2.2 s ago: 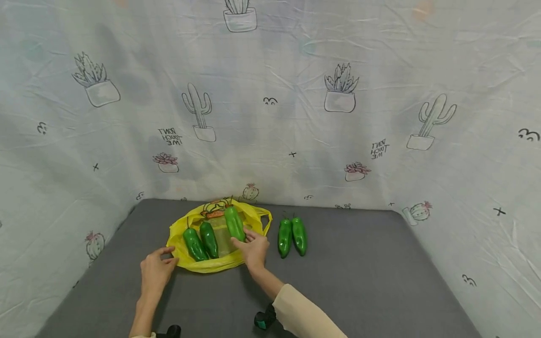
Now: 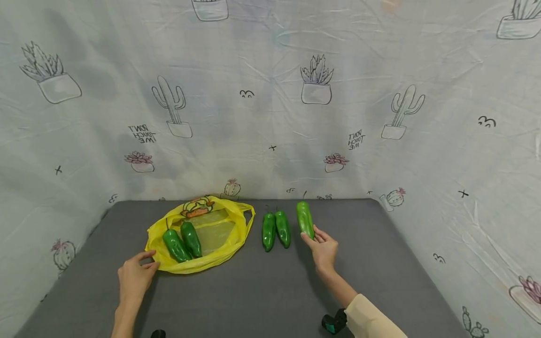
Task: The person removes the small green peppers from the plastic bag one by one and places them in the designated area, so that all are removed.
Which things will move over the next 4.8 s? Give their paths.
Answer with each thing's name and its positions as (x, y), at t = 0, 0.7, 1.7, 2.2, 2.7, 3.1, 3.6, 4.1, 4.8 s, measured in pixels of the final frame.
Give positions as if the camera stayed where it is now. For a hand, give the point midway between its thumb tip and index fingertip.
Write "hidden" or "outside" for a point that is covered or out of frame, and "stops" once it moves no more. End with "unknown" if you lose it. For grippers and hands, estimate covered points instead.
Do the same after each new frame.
light green pepper: (305, 221) (309, 223) (301, 223) (298, 223) stops
right hand: (305, 232) (307, 232) (300, 232) (298, 232) (298, 231) (296, 230) (303, 221) (283, 229) (254, 235)

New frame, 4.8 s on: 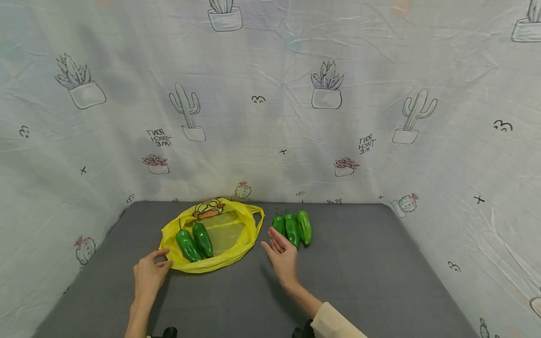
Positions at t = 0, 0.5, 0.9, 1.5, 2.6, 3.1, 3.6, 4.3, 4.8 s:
dark green pepper: (203, 238) (203, 238) (203, 238) (203, 238) (203, 238) (202, 238) (202, 237) (209, 238) (216, 241)
right hand: (264, 237) (243, 239) (230, 240) (213, 243) (200, 245) (197, 242) (201, 243) (207, 243) (215, 246)

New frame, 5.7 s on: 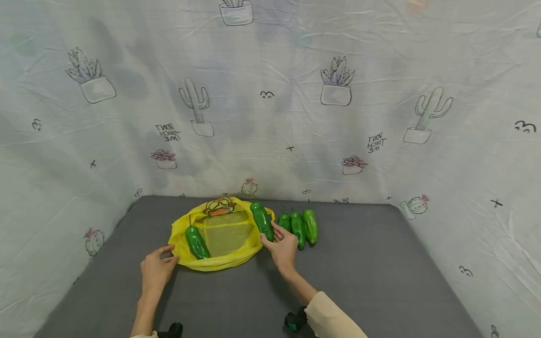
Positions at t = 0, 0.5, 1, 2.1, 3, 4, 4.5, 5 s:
dark green pepper: (262, 222) (289, 218) (310, 218) (329, 222) (326, 222) (324, 225) stops
right hand: (263, 229) (291, 226) (312, 227) (330, 231) (326, 230) (324, 234) (325, 233) (326, 222)

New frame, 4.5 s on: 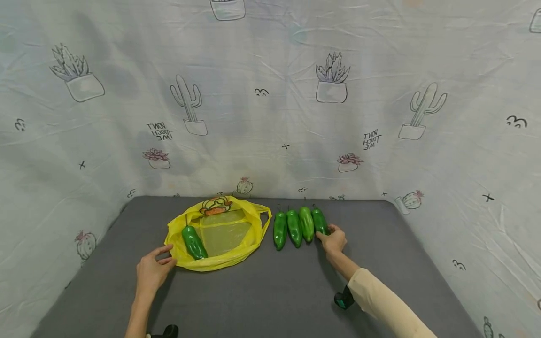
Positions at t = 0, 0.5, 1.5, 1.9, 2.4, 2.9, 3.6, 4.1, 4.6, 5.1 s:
right hand: (322, 230) (322, 220) (270, 231) (252, 234) (241, 235) (224, 239) (202, 243) (196, 246) (193, 249) (192, 252)

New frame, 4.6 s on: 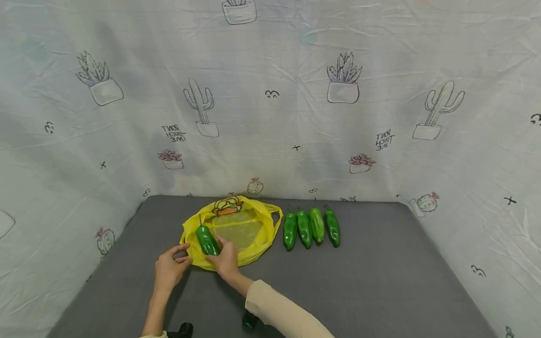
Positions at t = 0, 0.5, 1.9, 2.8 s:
dark green pepper: (207, 241) (208, 241) (239, 227) (280, 220)
right hand: (205, 247) (204, 250) (238, 237) (279, 229)

